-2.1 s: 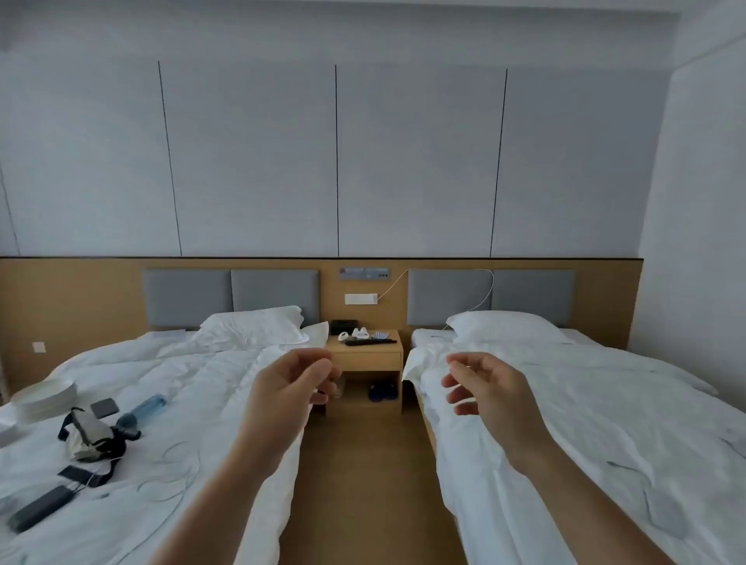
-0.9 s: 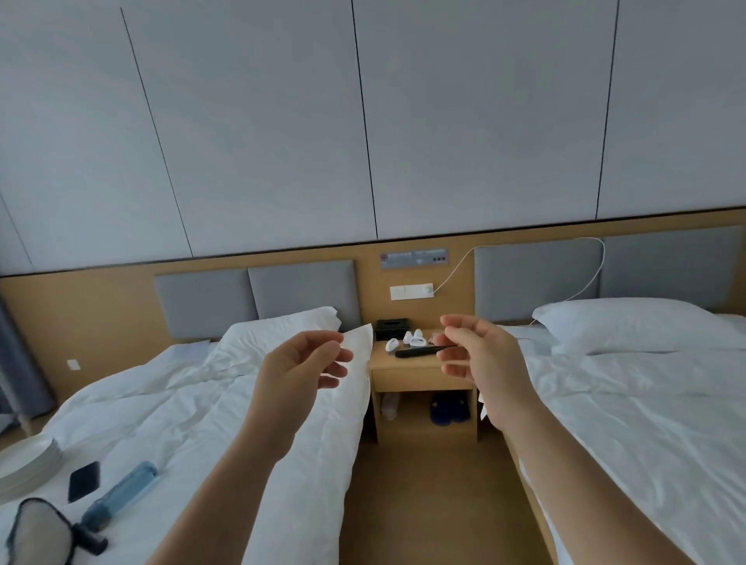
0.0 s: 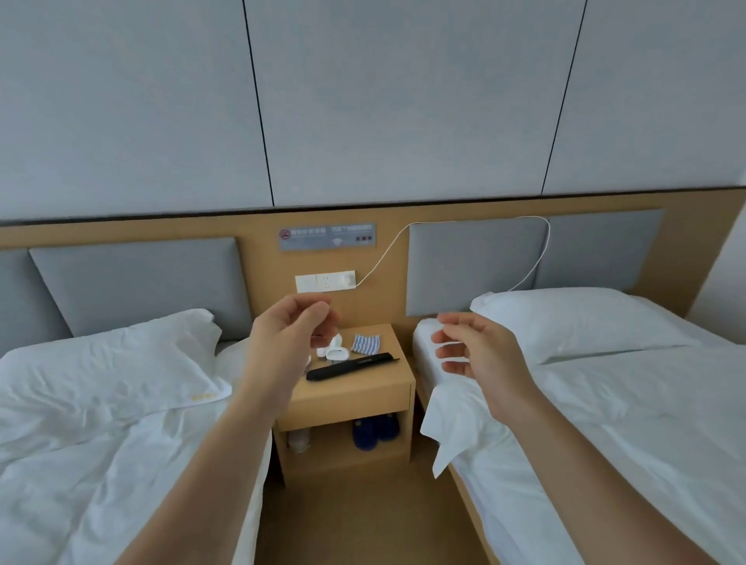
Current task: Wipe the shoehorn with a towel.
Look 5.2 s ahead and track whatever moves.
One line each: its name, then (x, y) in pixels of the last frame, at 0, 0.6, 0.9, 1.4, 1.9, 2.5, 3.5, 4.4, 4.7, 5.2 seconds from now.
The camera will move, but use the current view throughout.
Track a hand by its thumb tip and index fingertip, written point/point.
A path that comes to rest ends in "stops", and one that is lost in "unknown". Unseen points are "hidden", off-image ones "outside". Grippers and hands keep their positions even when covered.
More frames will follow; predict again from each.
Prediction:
blue and white striped towel: (366, 344) (366, 344) (366, 344) (366, 344) (366, 344) (366, 344) (350, 333) (335, 308) (331, 269) (332, 208)
long black shoehorn: (350, 366) (350, 366) (350, 366) (350, 366) (350, 366) (350, 366) (354, 366) (353, 332) (349, 285) (338, 222)
left hand: (320, 304)/(334, 301) (304, 249)/(311, 247) (313, 239)/(319, 237) (334, 260)/(338, 259) (344, 313)/(347, 314) (358, 343)/(356, 339) (345, 328)/(346, 327) (327, 299)/(330, 297) (330, 257)/(321, 258) (338, 207)/(332, 205)
right hand: (450, 324)/(438, 317) (365, 253)/(359, 249) (363, 246)/(358, 243) (366, 270)/(363, 269) (366, 328)/(365, 331) (362, 350)/(361, 353) (357, 372)/(359, 365) (354, 334)/(356, 334) (346, 275)/(338, 288) (342, 210)/(328, 222)

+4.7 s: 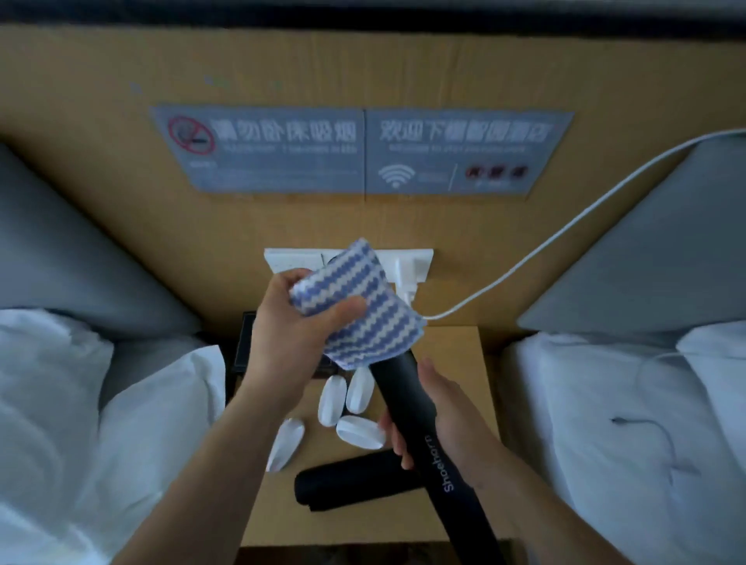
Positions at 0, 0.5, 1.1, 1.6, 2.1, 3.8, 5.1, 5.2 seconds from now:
blue and white striped towel: (359, 308) (403, 46) outside (431, 118) (456, 201) (447, 110) outside outside
long black shoehorn: (417, 425) (440, 262) (693, 138) (529, 142) outside outside (580, 89) (615, 24)
left hand: (360, 293)/(324, 273) (469, 83)/(403, 27) outside unknown
right hand: (410, 355)/(377, 409) (494, 105)/(349, 235) unknown

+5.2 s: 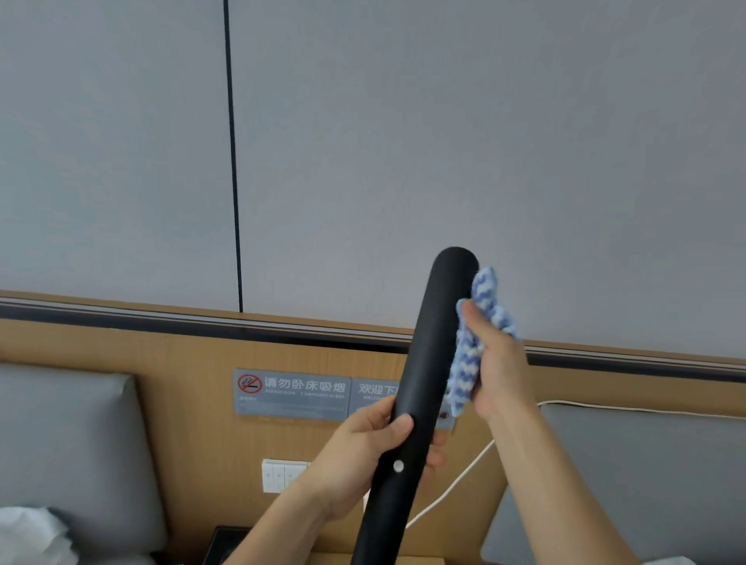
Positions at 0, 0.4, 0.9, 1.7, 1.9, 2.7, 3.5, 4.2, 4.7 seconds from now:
blue and white striped towel: (476, 338) (452, 368) (422, 398) (424, 418) (418, 420) (333, 380) (417, 425) (389, 489) (357, 515)
long black shoehorn: (417, 405) (414, 377) (414, 326) (427, 359) (433, 370) (493, 365) (458, 401) (502, 474) (455, 552)
left hand: (415, 421)/(435, 414) (395, 411)/(401, 418) (387, 390)/(380, 414) (388, 400)/(405, 404) (389, 397)/(403, 390) (340, 380)/(331, 361) (435, 447)/(425, 383) (396, 471)/(401, 457) (360, 493)/(364, 484)
right hand: (453, 308)/(450, 307) (436, 339)/(446, 320) (399, 377)/(409, 351) (427, 360)/(423, 358) (436, 361)/(433, 355) (462, 364)/(464, 341) (436, 398)/(414, 391) (465, 444)/(470, 445) (450, 547)/(454, 542)

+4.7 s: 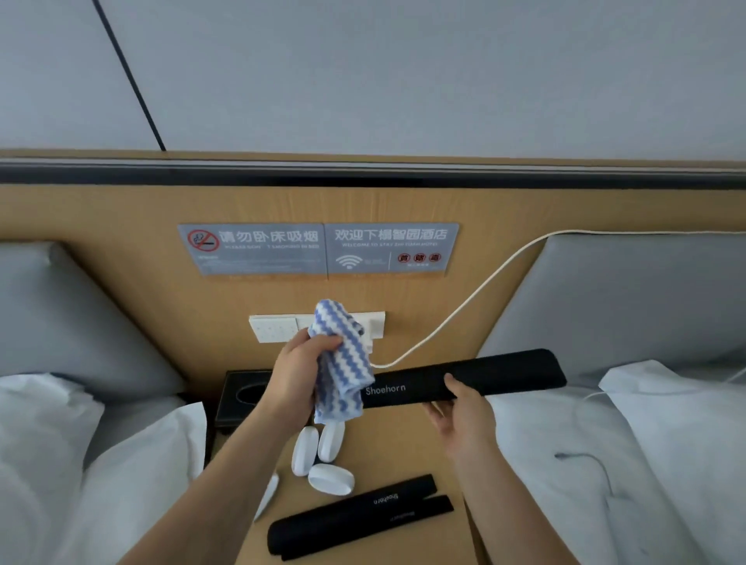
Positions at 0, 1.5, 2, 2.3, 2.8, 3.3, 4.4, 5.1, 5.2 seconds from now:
blue and white striped towel: (339, 361) (342, 436) (327, 445) (297, 422) (269, 251) (348, 241) (370, 321) (347, 362) (357, 364)
long black shoehorn: (443, 381) (394, 516) stops
long black shoehorn: (353, 511) (353, 511) (368, 498) (349, 434) (335, 362) (348, 266) (406, 242) (505, 228) (483, 244)
left hand: (340, 341)/(345, 332) (341, 422)/(343, 417) (325, 431)/(331, 418) (301, 403)/(304, 392) (260, 235)/(255, 237) (350, 232)/(343, 220) (364, 327)/(370, 314) (338, 368)/(343, 352) (350, 365)/(349, 356)
right hand: (439, 378)/(443, 372) (374, 513)/(376, 488) (384, 503)/(385, 496) (363, 458)/(352, 452) (368, 371)/(342, 408) (407, 262)/(334, 297) (419, 226)/(345, 266) (498, 211)/(477, 214) (506, 207)/(459, 209)

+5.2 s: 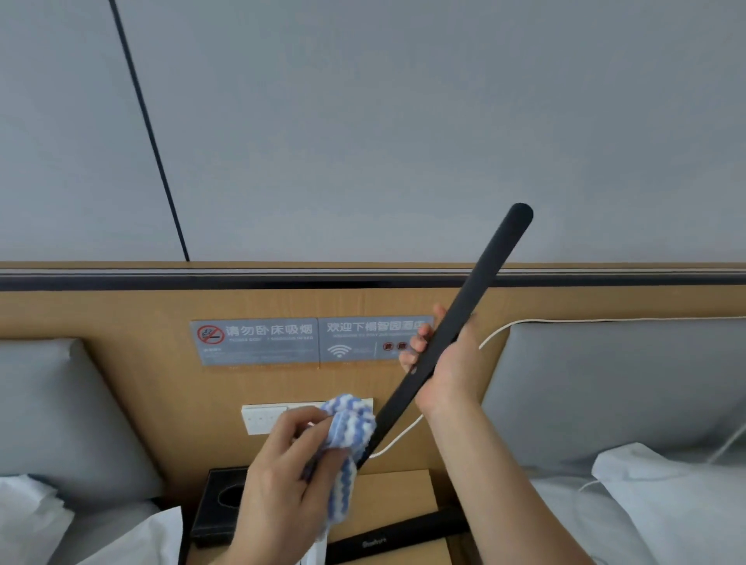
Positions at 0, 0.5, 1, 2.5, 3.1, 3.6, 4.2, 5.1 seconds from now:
blue and white striped towel: (346, 443) (359, 364) (372, 334) (348, 352) (337, 370) (305, 385) (323, 450) (327, 543)
long black shoehorn: (443, 338) (376, 373) (367, 412) (452, 282) (454, 320) (401, 369) (396, 460) (391, 537)
left hand: (341, 444)/(339, 435) (355, 357)/(361, 362) (359, 329)/(363, 315) (337, 369)/(345, 349) (329, 384)/(333, 372) (303, 354)/(315, 347) (314, 422)/(329, 415) (325, 520)/(338, 516)
right hand: (462, 306)/(427, 308) (391, 333)/(333, 335) (404, 364)/(335, 431) (468, 256)/(454, 246) (479, 297)/(444, 284) (394, 362)/(398, 352) (402, 464)/(405, 459) (412, 540)/(415, 544)

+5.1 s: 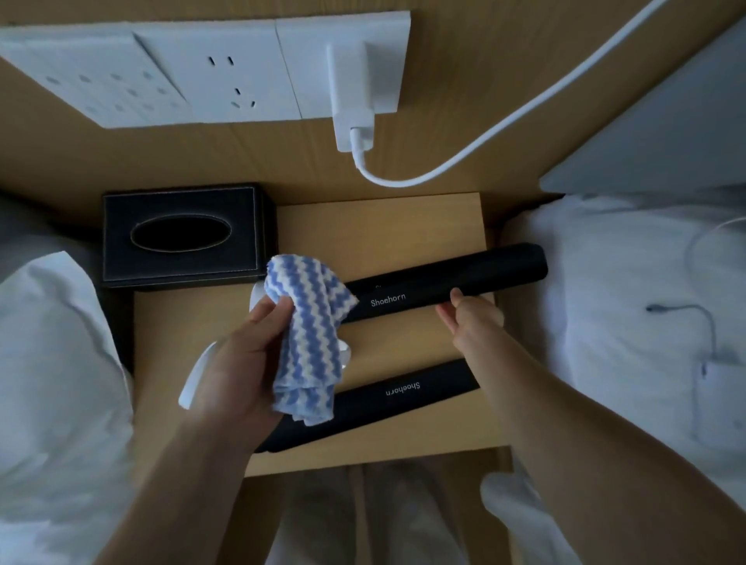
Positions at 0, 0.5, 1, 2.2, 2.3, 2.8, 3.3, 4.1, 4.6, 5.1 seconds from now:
blue and white striped towel: (309, 335) (347, 336) (321, 397) (153, 408) (89, 366) hidden hidden hidden hidden hidden
long black shoehorn: (375, 400) (375, 400) (375, 398) (360, 387) (369, 376) hidden hidden hidden hidden hidden
left hand: (301, 303)/(330, 285) (341, 297)/(360, 295) (309, 362)/(336, 349) (111, 366)/(164, 328) (4, 301)/(97, 250) unknown
right hand: (450, 289)/(451, 291) (444, 371)/(444, 376) (399, 393)/(394, 405) (371, 389)/(366, 359) (369, 370)/(366, 337) unknown

